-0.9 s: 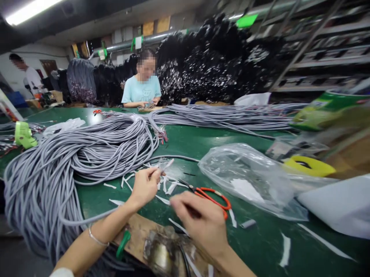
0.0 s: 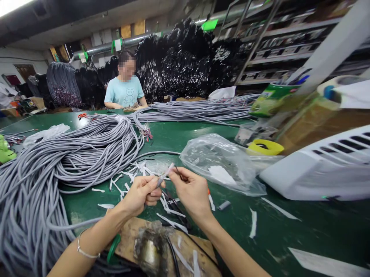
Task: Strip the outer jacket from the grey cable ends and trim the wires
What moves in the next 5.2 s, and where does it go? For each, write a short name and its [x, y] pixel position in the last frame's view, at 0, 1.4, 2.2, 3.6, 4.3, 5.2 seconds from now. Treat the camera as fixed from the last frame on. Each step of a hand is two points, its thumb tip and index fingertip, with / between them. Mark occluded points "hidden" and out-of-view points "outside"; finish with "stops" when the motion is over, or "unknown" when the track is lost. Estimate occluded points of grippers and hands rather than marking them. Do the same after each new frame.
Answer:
grey cable: [160, 180] [148, 178] [156, 182] [155, 180] [151, 187] [152, 192]
left hand: [163, 179]/[161, 188] [153, 172]/[157, 180] [166, 185]/[163, 187] [161, 182]/[159, 180] [156, 172]/[153, 185] [160, 181]/[159, 189]
right hand: [169, 171]/[166, 176] [170, 174]/[175, 175] [166, 174]/[164, 175] [158, 179]/[162, 183] [150, 186]/[156, 190] [166, 176]/[159, 177]

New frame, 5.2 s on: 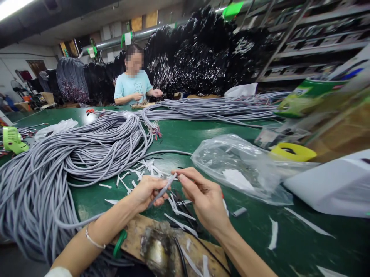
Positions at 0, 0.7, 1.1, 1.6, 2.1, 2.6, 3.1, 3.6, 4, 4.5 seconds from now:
grey cable: [162, 191] [157, 182] [163, 179] [169, 188] [167, 185] [165, 183] [164, 192] [165, 181] [166, 179] [175, 205]
thin dark blade: hidden [182, 201] [185, 192] [188, 200] [191, 212] hidden hidden hidden hidden hidden
left hand: [171, 181]/[169, 189] [162, 169]/[160, 169] [167, 176]/[170, 178] [177, 190]/[173, 199] [168, 182]/[172, 188] [165, 180]/[170, 184] [170, 188]/[178, 195] [168, 173]/[159, 190] [170, 175]/[162, 192] [174, 197]/[170, 208]
right hand: [179, 176]/[171, 176] [166, 184]/[158, 188] [177, 178]/[172, 183] [176, 180]/[176, 187] [176, 186]/[174, 194] [172, 182]/[178, 205] [160, 185]/[174, 202] [172, 181]/[171, 196] [174, 179]/[175, 197] [212, 160]/[216, 183]

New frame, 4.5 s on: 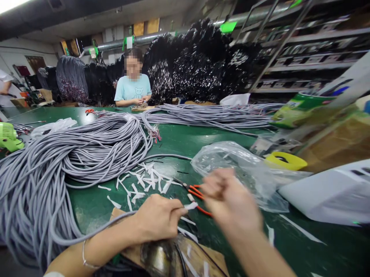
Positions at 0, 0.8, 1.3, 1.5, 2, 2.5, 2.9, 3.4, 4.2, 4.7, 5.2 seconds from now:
grey cable: [176, 210] [170, 192] [169, 184] [163, 189] [177, 199] [160, 178] [155, 185] [163, 196] [173, 191] [169, 192] [164, 184]
black thread snips: [189, 217] [189, 217] [189, 217] [189, 217] [189, 217] [181, 203] [179, 187] [191, 192] [207, 200] [197, 197] [200, 193]
thin dark blade: hidden hidden [191, 195] [194, 193] [203, 189] hidden hidden hidden hidden hidden hidden
left hand: [175, 202]/[171, 214] [170, 193]/[178, 194] [173, 189]/[173, 172] [161, 185]/[170, 185] [180, 201]/[184, 202] [164, 181]/[169, 174] [166, 182]/[164, 188] [163, 201]/[169, 215] [181, 194]/[185, 196] [177, 193]/[179, 193] [176, 183]/[169, 185]
right hand: [217, 167]/[219, 189] [182, 182]/[183, 192] [178, 187]/[174, 186] [173, 193]/[172, 205] [184, 182]/[199, 202] [181, 204]/[182, 203] [187, 189]/[177, 188] [179, 191]/[170, 200] [184, 189]/[182, 195] [176, 189]/[174, 189] [177, 183]/[174, 190]

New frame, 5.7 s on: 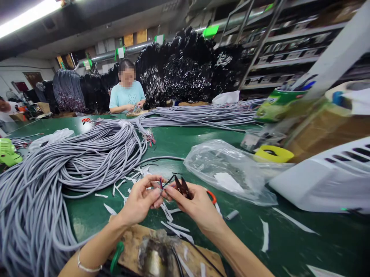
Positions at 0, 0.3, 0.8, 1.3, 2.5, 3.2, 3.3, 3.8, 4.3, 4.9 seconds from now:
grey cable: [157, 189] [161, 188] [159, 188] [162, 189] [147, 186] [150, 185] [151, 185] [143, 237] hidden hidden
orange-handled scissors: [208, 195] [208, 195] [208, 195] [208, 195] [175, 200] [180, 195] [178, 194] [194, 183] [182, 196] [168, 199]
black thread snips: [184, 189] [196, 188] [194, 192] [184, 182] [170, 221] stops
left hand: [164, 189]/[164, 183] [165, 189]/[168, 184] [166, 187]/[162, 187] [165, 189]/[164, 192] [144, 192]/[158, 200] [154, 187]/[143, 179] [156, 188]/[145, 180] [141, 243]/[146, 246] outside [120, 152]/[120, 156]
right hand: [163, 186]/[165, 194] [173, 182]/[169, 184] [174, 184]/[171, 186] [163, 184]/[169, 193] [163, 191]/[167, 193] [165, 192]/[178, 197] [162, 195]/[174, 195] [177, 176]/[184, 179] [183, 190]/[184, 193] [166, 196]/[165, 199]

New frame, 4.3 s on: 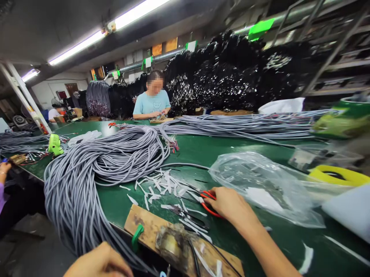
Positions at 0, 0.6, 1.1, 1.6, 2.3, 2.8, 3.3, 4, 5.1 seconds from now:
grey cable: hidden [138, 157] [119, 165] [85, 179] [187, 187] [180, 183] [178, 183] [175, 182] [169, 184]
orange-handled scissors: [206, 200] [189, 194] stops
thin dark blade: hidden hidden hidden hidden [214, 183] [211, 175] [201, 198] [194, 198] hidden
left hand: [127, 264]/[134, 265] [146, 151]/[146, 155] unknown
right hand: [208, 196]/[209, 199] [189, 196]/[187, 199] [186, 207]/[186, 213] [185, 183]/[183, 188] [195, 177]/[195, 183] [201, 176]/[198, 177] [186, 185]/[184, 193] [184, 187]/[180, 192] [181, 190]/[178, 195]

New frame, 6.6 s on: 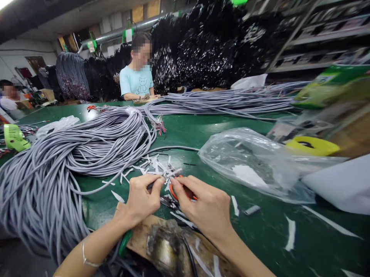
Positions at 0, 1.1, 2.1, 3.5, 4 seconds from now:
thin dark blade: [188, 191] [178, 184] [177, 184] hidden [181, 178]
left hand: [161, 178]/[166, 188] [157, 177]/[163, 180] [157, 177]/[157, 181] [157, 178]/[161, 184] [167, 177]/[162, 192]
right hand: [173, 179]/[173, 186] [165, 175]/[161, 174] [168, 177]/[163, 187] [194, 173]/[195, 174] [168, 177]/[172, 189]

